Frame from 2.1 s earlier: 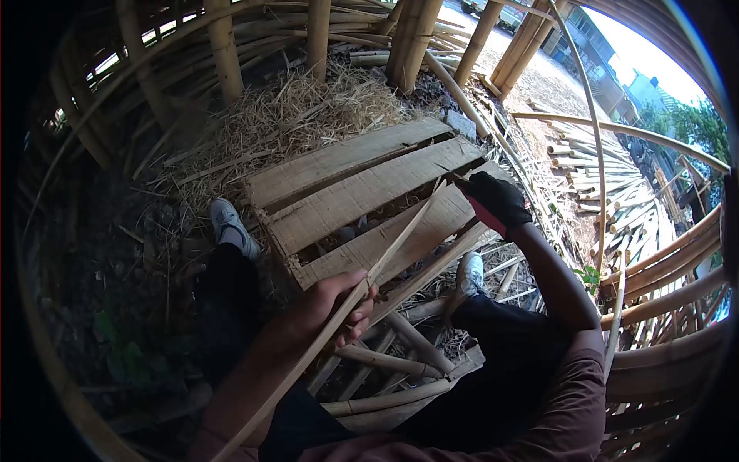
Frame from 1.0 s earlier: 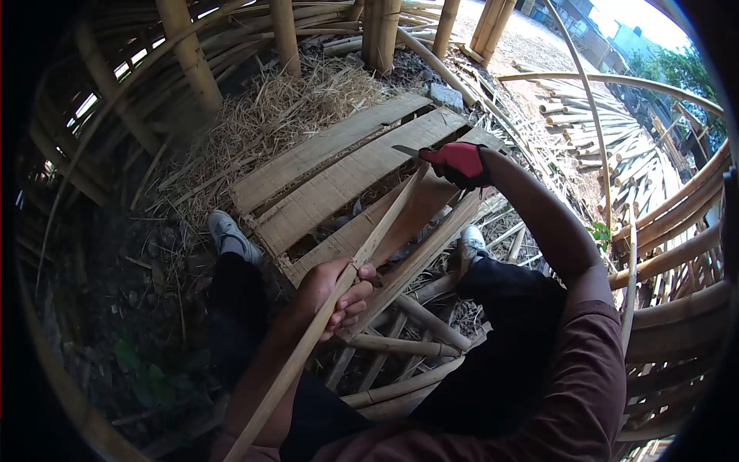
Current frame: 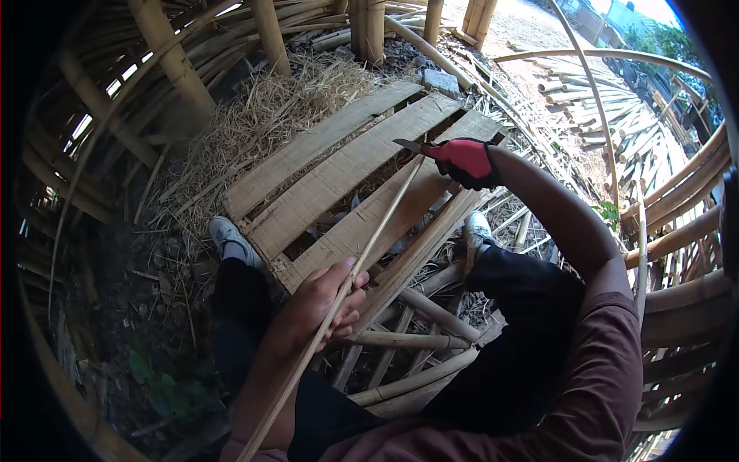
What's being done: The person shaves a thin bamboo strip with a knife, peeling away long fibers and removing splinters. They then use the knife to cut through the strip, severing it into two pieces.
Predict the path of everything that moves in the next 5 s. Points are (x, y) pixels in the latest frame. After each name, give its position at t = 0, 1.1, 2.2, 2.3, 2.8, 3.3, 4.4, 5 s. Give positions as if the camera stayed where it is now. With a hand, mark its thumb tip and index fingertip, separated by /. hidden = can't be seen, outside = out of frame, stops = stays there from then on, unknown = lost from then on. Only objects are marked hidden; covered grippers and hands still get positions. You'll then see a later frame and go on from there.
long thin bamboo strip: (337, 301) (327, 306) (322, 300) (319, 301) (323, 301) (335, 297) (326, 296) (324, 299)
small knife: (418, 148) (413, 158) (384, 171) (373, 187) (356, 217) (384, 183) (385, 185) (378, 177)
left hand: (350, 256)/(359, 285) (343, 266)/(353, 283) (336, 268)/(344, 283) (336, 269)/(343, 283) (338, 270)/(348, 283) (344, 270)/(354, 285) (338, 271)/(347, 284) (338, 272)/(348, 284)
right hand: (422, 159)/(443, 178) (419, 153)/(435, 179) (388, 174)/(416, 204) (387, 178)/(414, 209) (371, 205)/(405, 234) (387, 188)/(417, 220) (389, 190)/(412, 221) (386, 183)/(407, 219)

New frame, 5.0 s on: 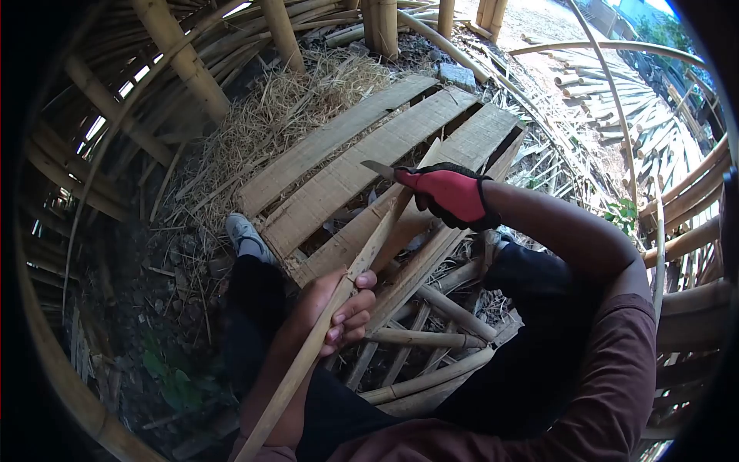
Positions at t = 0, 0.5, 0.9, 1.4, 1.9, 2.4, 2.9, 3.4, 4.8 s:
long thin bamboo strip: (337, 298) (339, 297) (337, 299) (344, 297) (352, 298) (356, 300) (358, 296) (351, 294) (329, 287)
small knife: (393, 173) (377, 196) (373, 200) (377, 197) (391, 213) (407, 210) (418, 189) (453, 150) (464, 132)
left hand: (352, 270)/(362, 283) (353, 271)/(363, 281) (355, 273)/(364, 283) (353, 272)/(365, 284) (361, 271)/(370, 287) (362, 261)/(373, 291) (360, 261)/(373, 292) (357, 261)/(369, 290) (336, 255)/(350, 275)
right hand: (401, 180)/(423, 217) (384, 213)/(410, 246) (386, 210)/(411, 243) (392, 206)/(414, 228) (416, 213)/(425, 202) (437, 199)/(437, 194) (446, 187)/(452, 177) (466, 152)/(477, 148) (491, 134)/(483, 125)

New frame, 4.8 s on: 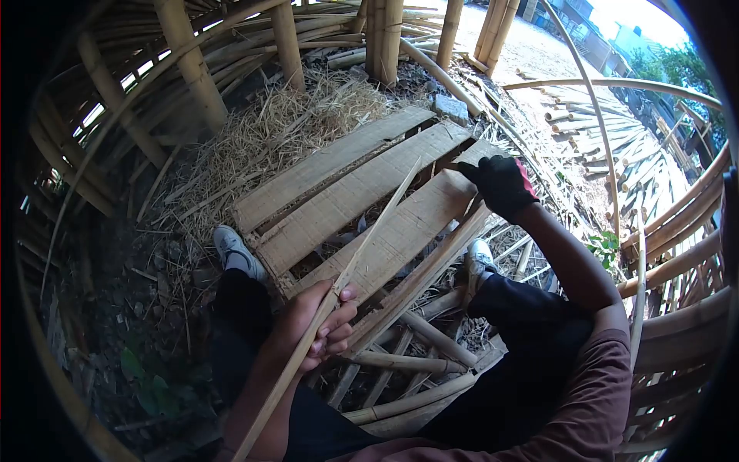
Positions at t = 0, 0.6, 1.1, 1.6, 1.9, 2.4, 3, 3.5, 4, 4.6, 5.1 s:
long thin bamboo strip: (326, 307) (333, 312) (331, 323) (325, 331) (319, 339) (319, 345) (326, 351) (341, 354) (337, 359) (337, 353) (328, 354)
small knife: (457, 166) (481, 147) (420, 174) (411, 174) (389, 191) (374, 208) (371, 220) (409, 184) (393, 193) (390, 198) (379, 207)
left hand: (333, 277)/(347, 297) (346, 282)/(358, 298) (353, 282)/(360, 299) (348, 286)/(354, 301) (347, 285)/(351, 298) (349, 286)/(349, 299) (352, 285)/(357, 298) (355, 278)/(369, 298) (359, 276)/(372, 299) (354, 280)/(363, 297) (350, 287)/(354, 299)
right hand: (483, 169)/(476, 161) (488, 160)/(488, 152) (427, 173)/(441, 196) (411, 177)/(440, 197) (397, 183)/(425, 203) (382, 202)/(412, 221) (382, 211)/(412, 231) (419, 189)/(431, 206) (397, 191)/(429, 209) (393, 205)/(421, 229) (387, 213)/(414, 239)

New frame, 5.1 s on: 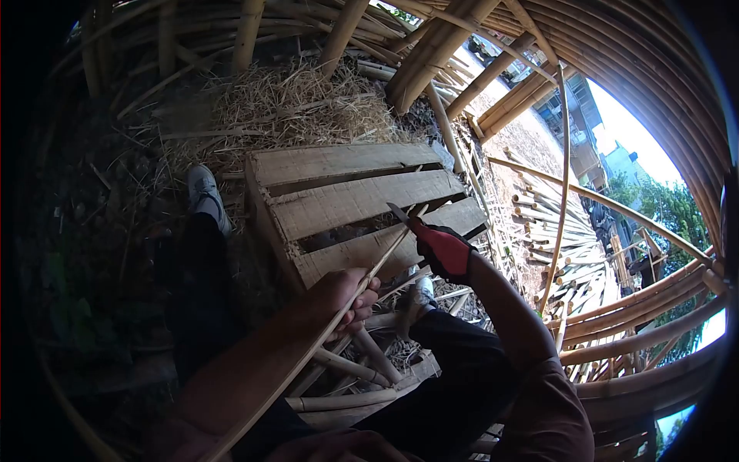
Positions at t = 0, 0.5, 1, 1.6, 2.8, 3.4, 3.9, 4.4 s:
long thin bamboo strip: (329, 329) (323, 330) (326, 330) (338, 334) (347, 343) (345, 345) (339, 337) (338, 340)
small knife: (405, 218) (406, 216) (404, 217) (385, 274) (404, 269) (400, 262) (448, 232) (391, 256)
left hand: (369, 274)/(374, 285) (367, 274)/(370, 283) (367, 273)/(371, 286) (367, 290)/(369, 318) (363, 301)/(364, 332) (364, 300)/(362, 333) (359, 293)/(365, 319) (362, 294)/(365, 322)
right hand: (411, 225)/(421, 254) (408, 219)/(417, 248) (409, 223)/(420, 247) (403, 280)/(397, 261) (416, 257)/(420, 268) (416, 252)/(420, 261) (452, 227)/(464, 249) (416, 269)/(402, 255)

